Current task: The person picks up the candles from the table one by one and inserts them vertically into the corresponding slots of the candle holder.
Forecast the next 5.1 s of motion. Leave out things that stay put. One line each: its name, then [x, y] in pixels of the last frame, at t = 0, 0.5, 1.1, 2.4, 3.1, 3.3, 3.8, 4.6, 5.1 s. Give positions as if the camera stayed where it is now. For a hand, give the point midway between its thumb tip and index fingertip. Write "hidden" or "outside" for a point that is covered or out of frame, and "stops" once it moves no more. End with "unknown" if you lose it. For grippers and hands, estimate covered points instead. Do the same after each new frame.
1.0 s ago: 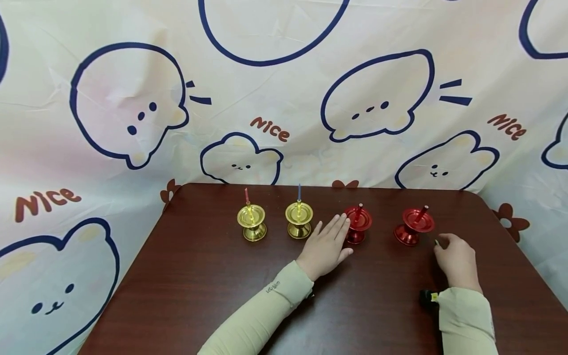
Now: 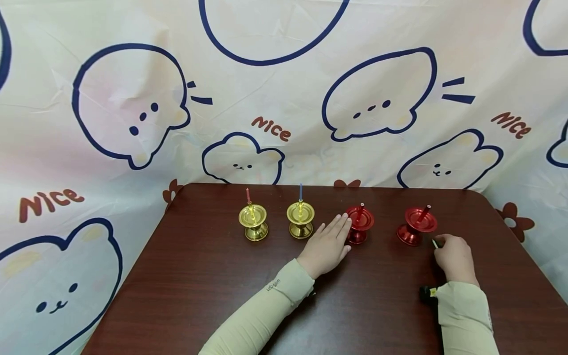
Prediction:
green birthday candle: [436, 245] [435, 245] [436, 243] [441, 238] [434, 236] [430, 234] [422, 231] [410, 225] [401, 223]
right hand: [434, 243] [431, 244] [431, 245] [434, 230] [426, 225] [422, 224] [416, 222] [405, 216] [396, 213]

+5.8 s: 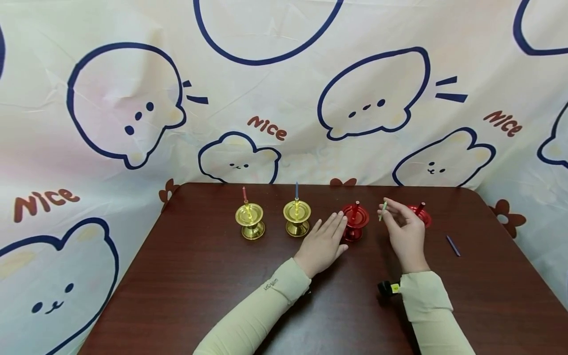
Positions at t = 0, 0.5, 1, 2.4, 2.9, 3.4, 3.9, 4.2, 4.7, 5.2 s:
green birthday candle: [382, 211] [375, 201] [368, 195] [359, 196] stops
right hand: [378, 202] [371, 194] [365, 187] [354, 189] [352, 190] [353, 191] [353, 191] [353, 192] [357, 191] [373, 198]

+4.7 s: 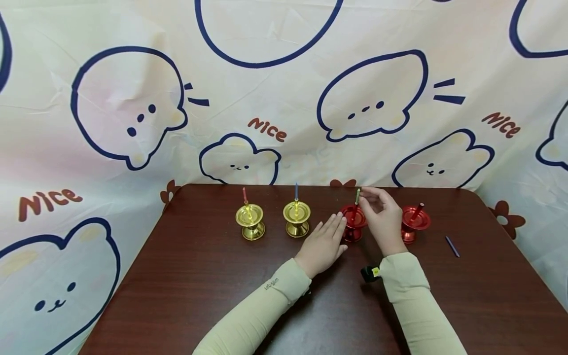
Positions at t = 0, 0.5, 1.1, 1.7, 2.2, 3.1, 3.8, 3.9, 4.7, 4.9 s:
purple birthday candle: [453, 247] [453, 247] [453, 247] [453, 247] [453, 247] [453, 247] [453, 247] [446, 239] [443, 240] [443, 242]
right hand: [356, 192] [372, 199] [415, 203] [438, 206] [443, 214] [445, 230] [446, 238] [445, 239] [442, 241] [439, 243]

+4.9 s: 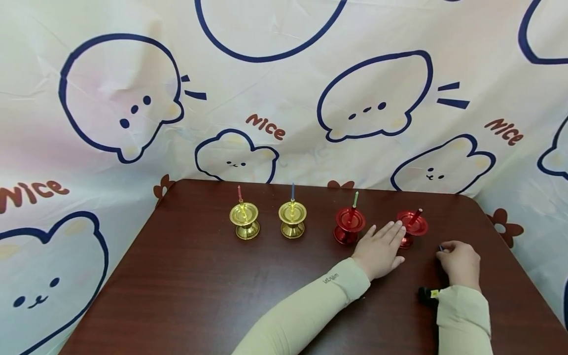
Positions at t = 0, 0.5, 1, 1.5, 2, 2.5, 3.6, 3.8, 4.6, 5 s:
purple birthday candle: [442, 249] [441, 249] [441, 249] [436, 246] [440, 239] [437, 238] [440, 223] [441, 218] [435, 208] [431, 203]
right hand: [437, 248] [436, 248] [435, 249] [431, 246] [433, 237] [431, 233] [434, 217] [436, 212] [433, 202] [429, 196]

